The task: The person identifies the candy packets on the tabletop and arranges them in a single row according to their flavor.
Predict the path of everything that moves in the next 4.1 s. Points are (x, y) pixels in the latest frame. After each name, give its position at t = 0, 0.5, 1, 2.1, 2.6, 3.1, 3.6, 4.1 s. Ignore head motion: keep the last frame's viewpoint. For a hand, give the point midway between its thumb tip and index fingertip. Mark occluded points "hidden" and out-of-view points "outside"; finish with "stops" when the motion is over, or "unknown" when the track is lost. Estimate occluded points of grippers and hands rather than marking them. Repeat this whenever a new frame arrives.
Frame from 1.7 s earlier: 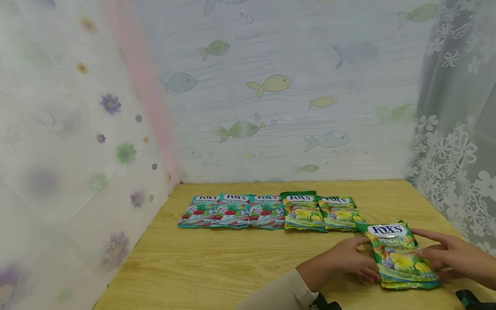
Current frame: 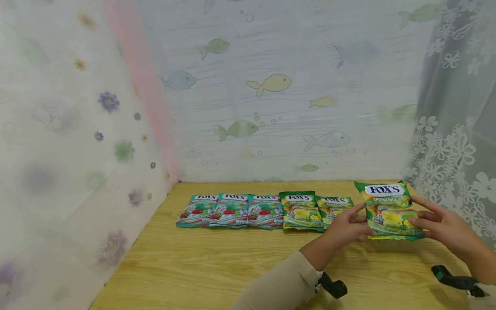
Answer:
green and yellow Fox's candy packet: (389, 210) (387, 201) (385, 197) (377, 209) stops
left hand: (368, 217) (369, 214) (364, 210) (364, 228) (358, 221) stops
right hand: (406, 204) (402, 197) (398, 197) (394, 208) stops

